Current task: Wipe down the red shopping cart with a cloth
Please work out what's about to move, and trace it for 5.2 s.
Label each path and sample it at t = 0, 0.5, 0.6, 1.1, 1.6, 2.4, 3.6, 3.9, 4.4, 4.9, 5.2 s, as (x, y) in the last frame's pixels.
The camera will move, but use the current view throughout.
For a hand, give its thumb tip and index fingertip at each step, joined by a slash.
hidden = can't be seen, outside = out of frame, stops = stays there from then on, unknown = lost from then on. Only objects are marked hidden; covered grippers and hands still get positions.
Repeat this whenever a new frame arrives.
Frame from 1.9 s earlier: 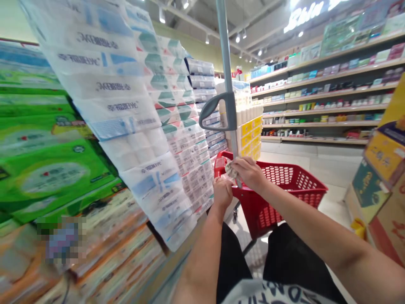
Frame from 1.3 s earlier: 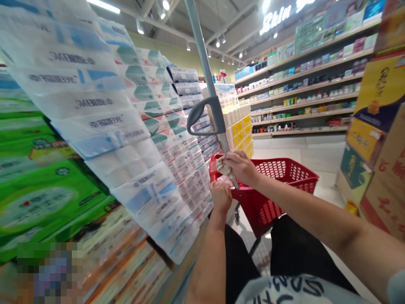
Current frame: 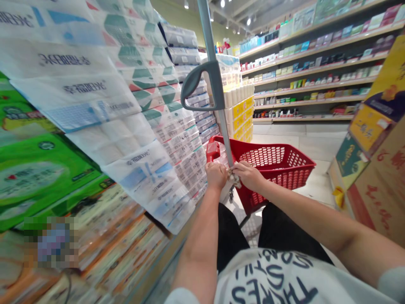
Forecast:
red shopping cart: (263, 171) (261, 168) (261, 167) (258, 162) (255, 159) stops
beige cleaning cloth: (235, 177) (245, 187) (244, 187) (246, 194) (249, 167) (254, 166) (240, 171) (243, 169) (245, 172) (245, 168) (243, 169)
left hand: (222, 166)/(225, 172) (221, 163)/(224, 170) (221, 163)/(224, 170) (220, 162)/(224, 167) (217, 152)/(220, 159) (217, 153)/(218, 155) (237, 154)/(237, 157) (237, 156)/(238, 157) (237, 160)/(239, 154) (240, 169)/(241, 163) (239, 169)/(242, 162)
right hand: (235, 176)/(232, 178) (238, 192)/(236, 192) (238, 193)/(236, 193) (238, 198)/(238, 200) (251, 167)/(246, 166) (258, 167)/(253, 165) (240, 172)/(237, 172) (246, 171)/(242, 171) (250, 171)/(245, 170) (253, 161)/(247, 157) (275, 168)/(265, 159)

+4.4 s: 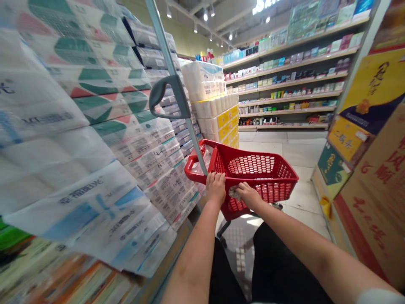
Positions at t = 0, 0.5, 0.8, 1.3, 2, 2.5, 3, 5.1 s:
beige cleaning cloth: (234, 193) (233, 190) (232, 190) (245, 189) (238, 182) (228, 181) (233, 181) (247, 191)
left hand: (224, 181)/(226, 173) (228, 191)/(229, 183) (227, 191)/(230, 182) (239, 190)/(243, 181) (239, 186)/(238, 178) (231, 185)/(231, 178) (234, 185)/(235, 179) (244, 188)/(248, 184)
right hand: (239, 192)/(234, 192) (243, 183)/(236, 177) (267, 187)/(255, 176) (256, 186)/(249, 174) (252, 178)/(247, 177) (254, 181)/(247, 174) (251, 180)/(249, 180) (254, 184)/(247, 178)

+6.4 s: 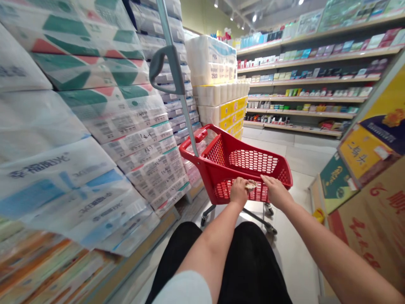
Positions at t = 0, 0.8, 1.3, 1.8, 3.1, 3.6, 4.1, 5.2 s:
red shopping cart: (237, 171) (234, 172) (229, 171) (217, 173) (245, 175) (249, 170) (239, 178) (231, 183)
beige cleaning cloth: (250, 187) (247, 193) (228, 186) (207, 179) (247, 197) (241, 187) (219, 185) (209, 220)
left hand: (241, 188)/(246, 184) (244, 195)/(248, 194) unknown
right hand: (270, 189)/(260, 176) (267, 192)/(257, 179) (255, 197)/(246, 182) (237, 200)/(228, 185) (259, 205)/(261, 208) (259, 208)/(263, 212) (242, 212)/(242, 209) (228, 216)/(232, 217)

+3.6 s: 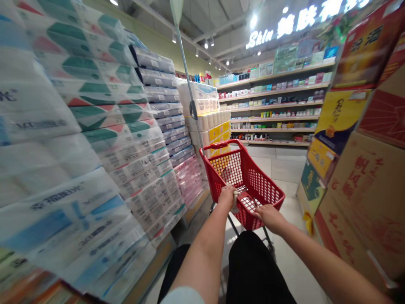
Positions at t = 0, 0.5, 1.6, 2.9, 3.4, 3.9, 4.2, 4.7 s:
red shopping cart: (239, 182) (232, 189) (226, 195) stops
beige cleaning cloth: (235, 198) (216, 198) (211, 234) (228, 246) (223, 236) (224, 246) (218, 240) (223, 233)
left hand: (236, 194)/(238, 194) (218, 200)/(221, 200) (208, 238)/(209, 230) (221, 244)/(226, 235) (223, 230)/(226, 237) (218, 220)/(220, 226) (219, 222)/(221, 229) (219, 222)/(222, 225)
right hand: (252, 213)/(256, 217) (238, 219)/(239, 217) (227, 224)/(231, 227) (229, 225)/(232, 226) (231, 251)/(220, 240) (227, 246)/(225, 243) (222, 246)/(219, 243) (227, 244)/(220, 240)

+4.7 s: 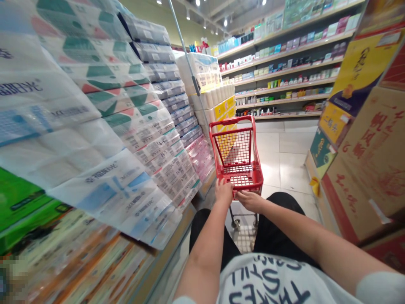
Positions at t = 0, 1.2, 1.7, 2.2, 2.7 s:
beige cleaning cloth: (237, 195) hidden (258, 193) (258, 193) (257, 196)
left hand: (233, 186)/(235, 188) (232, 193)/(236, 182) (232, 193)/(235, 186) (226, 198)/(229, 188) (234, 196)/(235, 186)

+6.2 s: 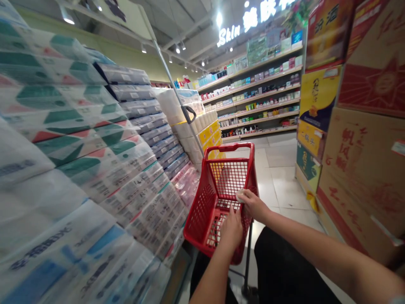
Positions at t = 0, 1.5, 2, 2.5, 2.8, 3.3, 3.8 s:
red shopping cart: (221, 203) (239, 187) stops
beige cleaning cloth: (240, 195) (259, 171) (278, 169) (272, 194) (265, 196) (254, 197) (253, 203)
left hand: (236, 215)/(235, 211) (253, 199)/(248, 186) (253, 204)/(248, 189) (247, 202)/(246, 189) (244, 202)/(245, 189) stops
right hand: (244, 204)/(236, 198) (261, 182)/(261, 182) (280, 170)/(276, 162) (272, 185)/(269, 181) (265, 190)/(262, 186) (257, 199)/(251, 193) (255, 202)/(249, 197)

